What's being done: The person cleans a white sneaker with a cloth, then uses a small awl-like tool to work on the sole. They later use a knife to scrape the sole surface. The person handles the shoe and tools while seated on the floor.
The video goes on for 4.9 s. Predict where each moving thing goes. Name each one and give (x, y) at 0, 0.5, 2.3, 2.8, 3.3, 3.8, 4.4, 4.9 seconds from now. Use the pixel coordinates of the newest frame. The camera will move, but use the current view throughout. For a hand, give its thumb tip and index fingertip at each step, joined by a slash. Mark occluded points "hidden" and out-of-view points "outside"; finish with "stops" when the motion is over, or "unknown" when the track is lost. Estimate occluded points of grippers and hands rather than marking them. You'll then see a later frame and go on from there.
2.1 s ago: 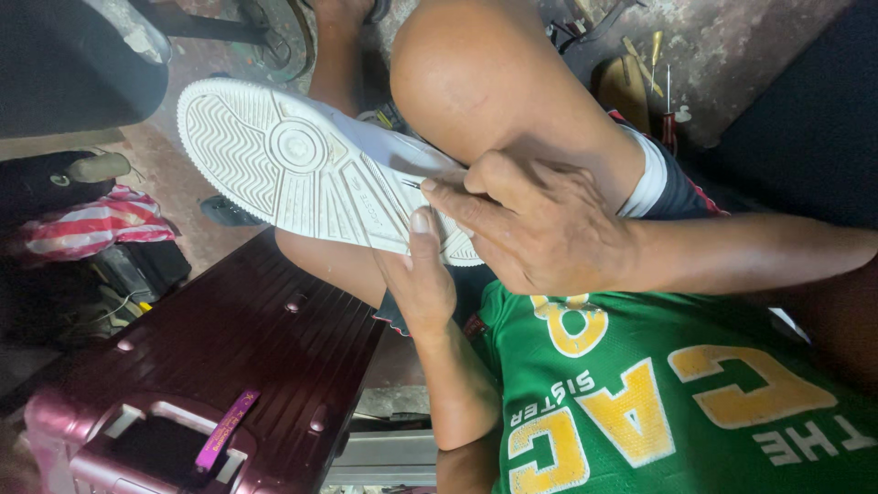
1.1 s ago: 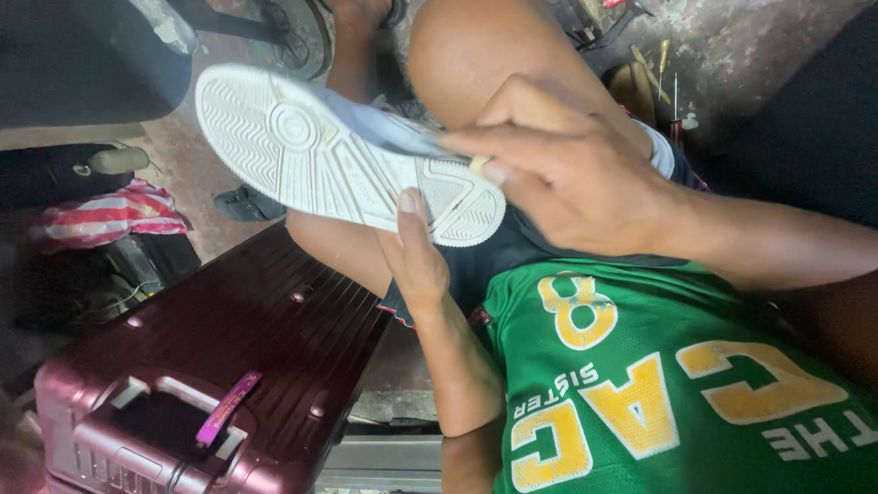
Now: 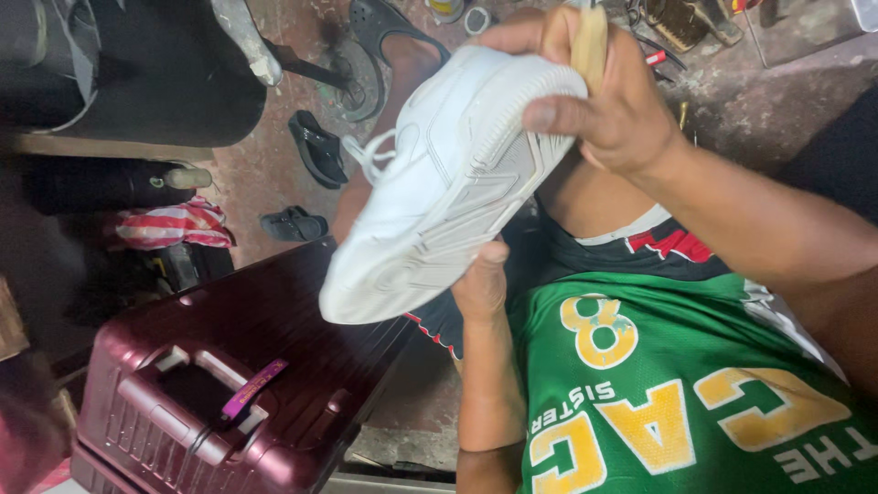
white sneaker: (450, 185) (502, 196) hidden (451, 208) (455, 210) (459, 205) (455, 232) (467, 232)
wooden-handled awl: (590, 41) (544, 50) (551, 196) (556, 230) (569, 233) (587, 213) (559, 274) (556, 281)
left hand: (495, 247)/(482, 210) (398, 223)/(407, 209) unknown
right hand: (531, 122)/(559, 69) (501, 142)/(449, 101) (548, 207)/(555, 201) (546, 244)/(540, 217) (540, 288)/(543, 211) (560, 271)/(560, 201) (562, 282)/(536, 255) (565, 295)/(536, 264)

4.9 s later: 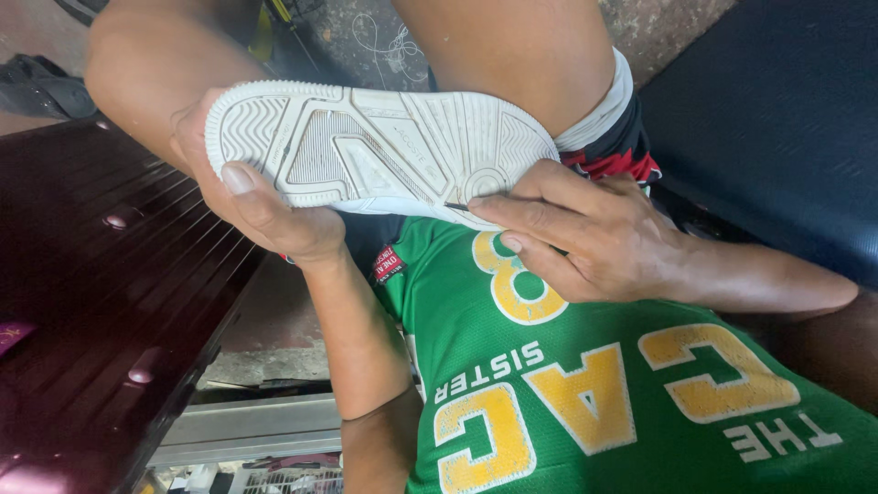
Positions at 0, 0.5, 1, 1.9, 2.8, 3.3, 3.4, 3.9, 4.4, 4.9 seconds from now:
white sneaker: (381, 148) (390, 150) (396, 153) (402, 160) (400, 158) (402, 155) stops
wooden-handled awl: (505, 224) (505, 220) (505, 220) (495, 216) (489, 212) (488, 210) (488, 212) (489, 214) (483, 212) (480, 206)
left hand: (242, 187)/(222, 92) (240, 188)/(226, 100) (252, 181)/(216, 98) (248, 186)/(232, 94) (250, 193)/(247, 97) (241, 191)/(260, 103) (239, 192)/(258, 102) (244, 188)/(260, 100) (248, 183)/(247, 89) (253, 177)/(247, 87)
right hand: (512, 242)/(482, 201) (518, 246)/(487, 202) (507, 250)/(476, 206) (514, 251)/(482, 205) (496, 252)/(461, 207) (495, 253)/(459, 206) (496, 257)/(461, 207) (496, 249)/(457, 210) (495, 251)/(451, 207) (484, 242)/(448, 199)

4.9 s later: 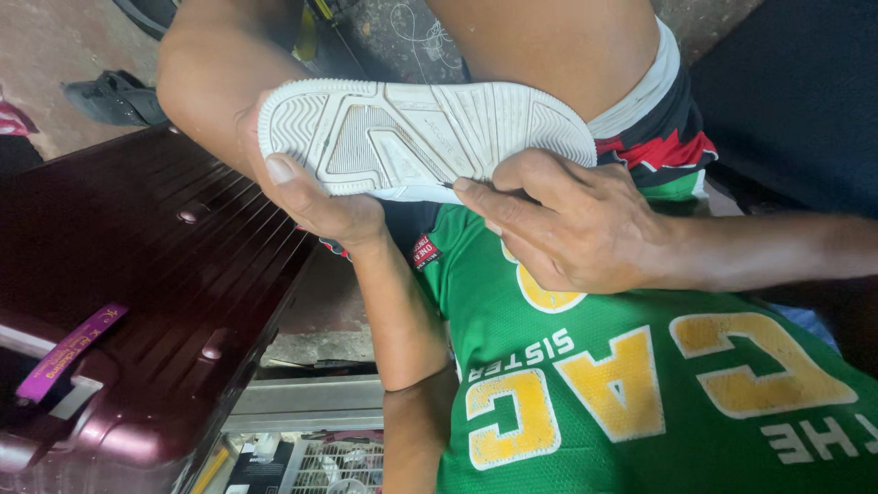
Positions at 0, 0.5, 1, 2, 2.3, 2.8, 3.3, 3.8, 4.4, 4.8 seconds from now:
wooden-handled awl: (499, 193) (507, 198) (496, 196) (495, 172) (492, 183) (491, 184) (487, 182) (487, 184) (473, 175) (467, 175)
left hand: (284, 171)/(280, 88) (291, 176)/(281, 92) (288, 178)/(275, 97) (270, 167)/(281, 79) (276, 154)/(288, 71) (277, 155)/(291, 65) (286, 145)/(302, 71) (281, 146)/(290, 63) (281, 129)/(290, 58) (281, 143)/(295, 70)
right hand: (505, 230)/(465, 188) (516, 233)/(473, 188) (506, 227)/(462, 186) (509, 217)/(467, 176) (505, 229)/(461, 180) (509, 235)/(456, 184) (503, 221)/(451, 174) (512, 234)/(458, 179) (488, 217)/(437, 166) (481, 212)/(431, 168)

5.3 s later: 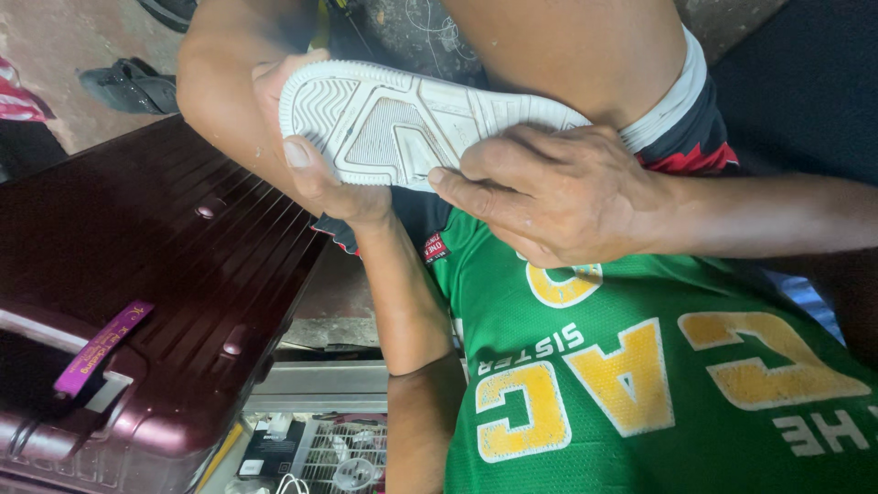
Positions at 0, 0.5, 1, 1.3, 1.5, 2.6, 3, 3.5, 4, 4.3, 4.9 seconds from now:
white sneaker: (439, 132) (442, 129) (449, 142) (458, 139) (455, 140) (444, 150) (446, 139) (457, 135) (457, 135) (460, 130) (455, 141)
wooden-handled awl: (472, 181) (486, 169) (504, 172) (505, 170) (498, 173) (503, 178) (500, 176) (531, 156) (533, 156) (523, 164) (507, 171)
small dark sharpening stone: hidden hidden hidden hidden hidden hidden hidden (293, 98) (304, 84) hidden hidden
left hand: (292, 150)/(315, 77) (271, 124)/(342, 51) (281, 80)/(343, 43) (304, 71)/(347, 42) (305, 67)/(349, 38) (264, 104)/(300, 84) (285, 129)/(338, 122) (196, 69)/(263, 56) (228, 30)/(293, 44) (301, 2)/outside outside
right hand: (492, 214)/(440, 177) (505, 201)/(449, 175) (497, 183)/(456, 160) (496, 180)/(456, 152) (495, 184)/(455, 157) (498, 186)/(458, 156) (499, 186)/(459, 158) (529, 164)/(502, 126) (529, 164)/(506, 132) (524, 174)/(492, 141) (506, 184)/(474, 148)

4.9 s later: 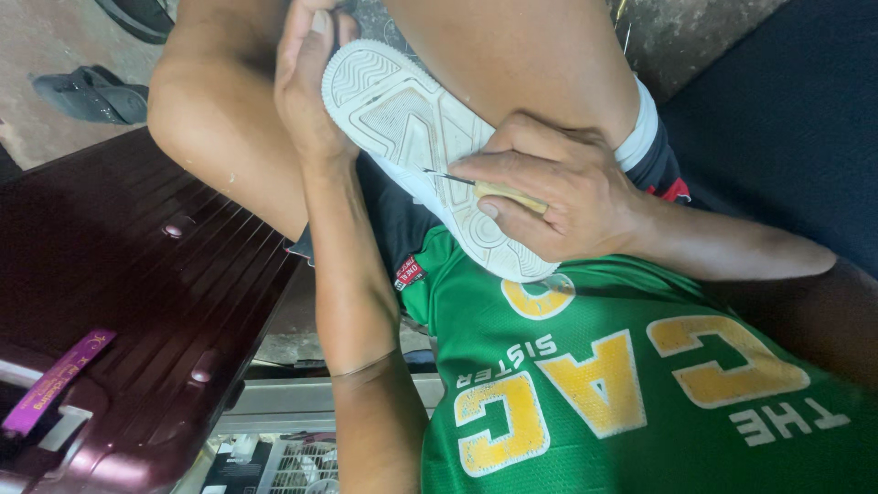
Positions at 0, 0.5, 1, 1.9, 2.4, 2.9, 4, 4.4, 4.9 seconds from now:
white sneaker: (439, 158) (440, 163) (446, 163) (444, 161) (438, 160) (442, 158) (514, 166) stops
wooden-handled awl: (491, 189) (499, 200) (501, 200) (502, 200) (491, 196) (494, 193) (515, 33) (480, 30) (505, 2)
left hand: (313, 16)/(346, 6) (315, 36)/(374, 74) (313, 24)/(387, 76) (308, 19)/(386, 76) (300, 20)/(376, 72) (286, 17)/(372, 53) outside outside/(377, 2) outside
right hand: (489, 202)/(460, 167) (508, 218)/(475, 191) (511, 227)/(477, 193) (514, 224)/(479, 193) (498, 223)/(464, 192) (498, 213)/(465, 188) (519, 53)/(499, 14) (468, 50)/(450, 5) (485, 23)/outside

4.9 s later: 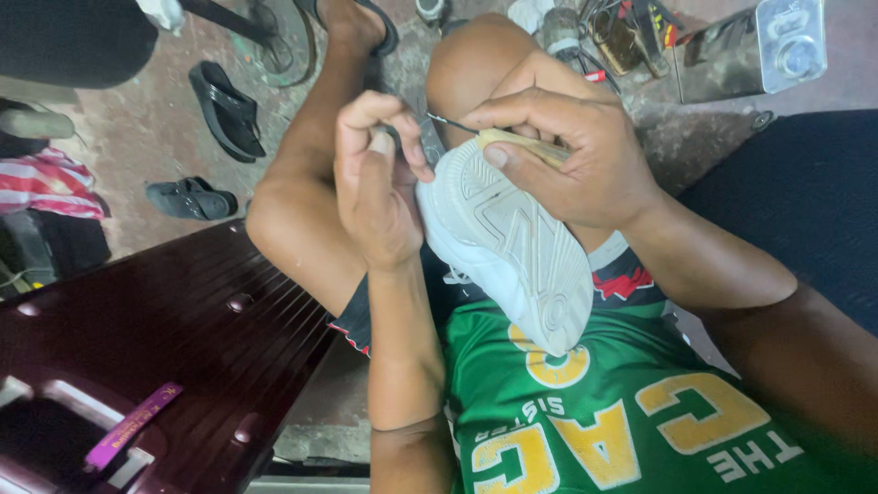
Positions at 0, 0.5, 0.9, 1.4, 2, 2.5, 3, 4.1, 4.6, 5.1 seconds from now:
white sneaker: (508, 244) (508, 244) (508, 244) (508, 244) (508, 244) (508, 244) (508, 244) (508, 244) (508, 244) (534, 227)
wooden-handled awl: (502, 140) (494, 135) (490, 129) (495, 125) (496, 119) (508, 112) (498, 118) (507, 147) (491, 149) (561, 42)
small dark sharpening stone: (388, 134) (426, 129) (388, 132) (386, 123) (397, 131) (411, 109) (422, 123) (414, 147) (408, 156) hidden
left hand: (383, 129)/(391, 98) (426, 137)/(422, 140) (356, 129)/(373, 135) (365, 128)/(362, 87) (373, 126)/(367, 107) (392, 118)/(389, 99) (408, 135)/(384, 105) (405, 151)/(372, 124) (401, 159)/(353, 129) (335, 198)/(416, 172)
right hand: (490, 151)/(475, 121) (480, 132)/(458, 124) (487, 121)/(465, 118) (477, 141)/(471, 114) (483, 128)/(479, 107) (494, 121)/(495, 98) (486, 132)/(472, 107) (499, 156)/(473, 134) (495, 161)/(469, 138) (565, 43)/(545, 31)

